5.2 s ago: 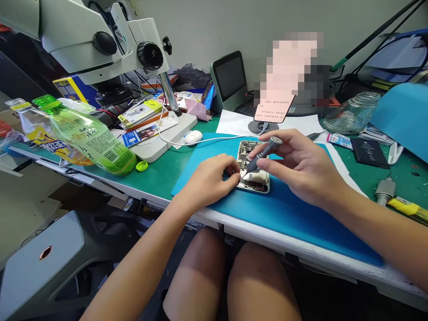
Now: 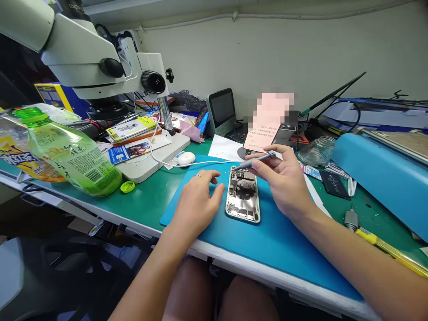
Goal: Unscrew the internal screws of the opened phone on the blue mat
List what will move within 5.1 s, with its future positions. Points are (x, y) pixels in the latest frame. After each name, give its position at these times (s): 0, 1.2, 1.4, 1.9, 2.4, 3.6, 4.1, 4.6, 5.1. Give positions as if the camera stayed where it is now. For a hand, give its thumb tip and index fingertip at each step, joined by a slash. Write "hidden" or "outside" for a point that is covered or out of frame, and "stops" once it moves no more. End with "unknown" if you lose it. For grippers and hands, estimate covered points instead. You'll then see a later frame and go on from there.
gray precision screwdriver: (254, 161) (260, 173) stops
left hand: (219, 183)/(221, 176) (225, 192)/(229, 191) (225, 191)/(231, 192) (225, 191)/(233, 193) (225, 191)/(233, 195) (223, 194)/(234, 194) stops
right hand: (252, 160)/(266, 151) (262, 167)/(270, 159) (262, 166)/(271, 158) (260, 166)/(268, 158) (259, 165)/(268, 157) (258, 165)/(267, 158) (257, 166)/(264, 155) stops

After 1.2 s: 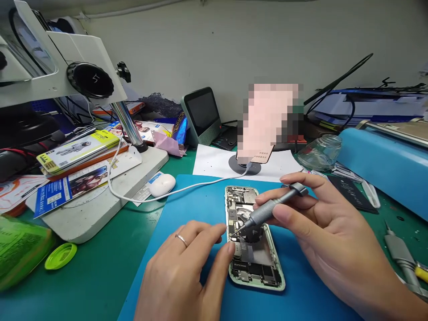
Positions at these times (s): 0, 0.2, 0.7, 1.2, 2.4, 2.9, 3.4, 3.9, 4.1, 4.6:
left hand: (221, 239)/(226, 231) (221, 239)/(229, 235) (221, 240)/(232, 239) (221, 240)/(233, 241) (218, 244)/(235, 241) (218, 245)/(236, 241) (219, 245)/(237, 239) (222, 247)/(237, 241) (224, 248)/(236, 244) (221, 248)/(234, 258)
right hand: (276, 200)/(282, 182) (275, 199)/(282, 179) (273, 200)/(279, 181) (272, 199)/(280, 181) (271, 202)/(280, 182) (268, 200)/(272, 176) (270, 199)/(274, 177) (270, 199)/(276, 176) (269, 199)/(276, 176) (273, 205)/(279, 179)

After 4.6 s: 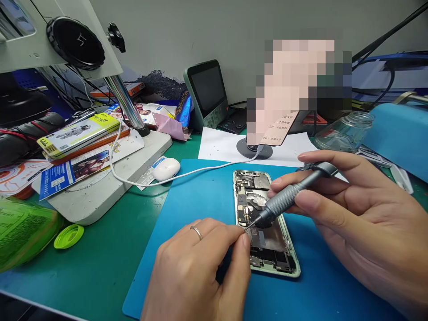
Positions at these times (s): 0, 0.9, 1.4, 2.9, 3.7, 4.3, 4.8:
gray precision screwdriver: (292, 193) (291, 194) (291, 194) (296, 232) stops
left hand: (232, 234)/(246, 244) (232, 234)/(249, 241) (232, 234)/(249, 242) (231, 242)/(242, 249) (233, 245)/(236, 269) stops
right hand: (298, 189)/(306, 159) (294, 183)/(300, 156) (292, 184)/(298, 156) (293, 240)/(317, 201) (280, 238)/(301, 220) (286, 243)/(292, 193) (286, 248)/(290, 187)

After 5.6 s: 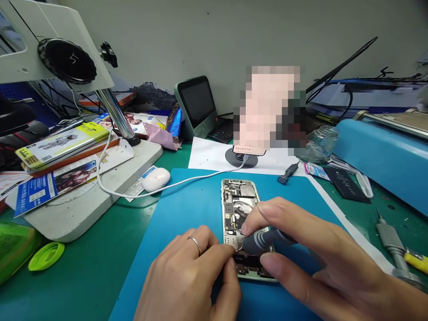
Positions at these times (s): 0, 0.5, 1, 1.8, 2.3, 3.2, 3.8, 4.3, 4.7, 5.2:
left hand: (218, 255)/(232, 265) (218, 254)/(229, 266) (217, 255)/(227, 272) (217, 248)/(230, 256) (214, 250)/(226, 256) (212, 240)/(222, 258) (214, 241)/(225, 243) (216, 241)/(226, 250) (214, 241)/(226, 249) (215, 242)/(224, 258)
right hand: (272, 258)/(255, 212) (274, 255)/(253, 213) (275, 255)/(255, 211) (270, 256)/(249, 216) (272, 255)/(257, 213) (272, 251)/(254, 207) (273, 255)/(257, 214) (273, 248)/(254, 206) (267, 253)/(258, 204) (269, 253)/(260, 203)

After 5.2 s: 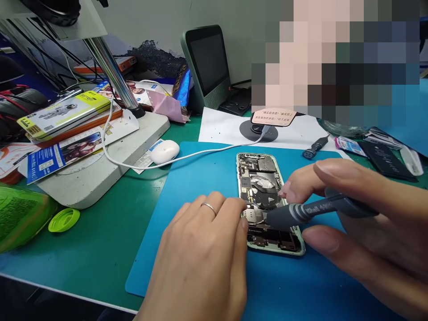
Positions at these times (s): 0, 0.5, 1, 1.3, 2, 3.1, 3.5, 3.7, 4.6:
gray precision screwdriver: (306, 210) (307, 213) (316, 216) (314, 214) (330, 209) (255, 179) (253, 177) (256, 176) (296, 210)
left hand: (234, 216)/(243, 231) (239, 216)/(248, 217) (238, 213)/(246, 217) (237, 214)/(247, 218) (240, 212)/(247, 219) (238, 209)/(247, 199) (240, 209)/(246, 185) (240, 210)/(247, 187) (248, 206)/(270, 201)

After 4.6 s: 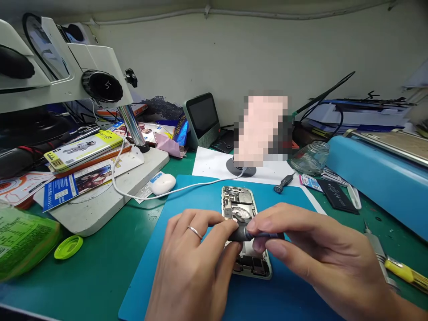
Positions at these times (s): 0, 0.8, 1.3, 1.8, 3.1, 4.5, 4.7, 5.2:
gray precision screwdriver: (249, 234) (255, 233) (272, 207) (279, 197) (275, 204) stops
left hand: (223, 232)/(238, 228) (225, 233)/(238, 233) (225, 228)/(231, 214) (222, 228)/(233, 234) (225, 233)/(236, 239) stops
right hand: (262, 241)/(261, 233) (258, 239)/(270, 208) (271, 213)/(292, 186) (282, 198)/(301, 170) (273, 204)/(294, 174) (272, 209)/(291, 176) stops

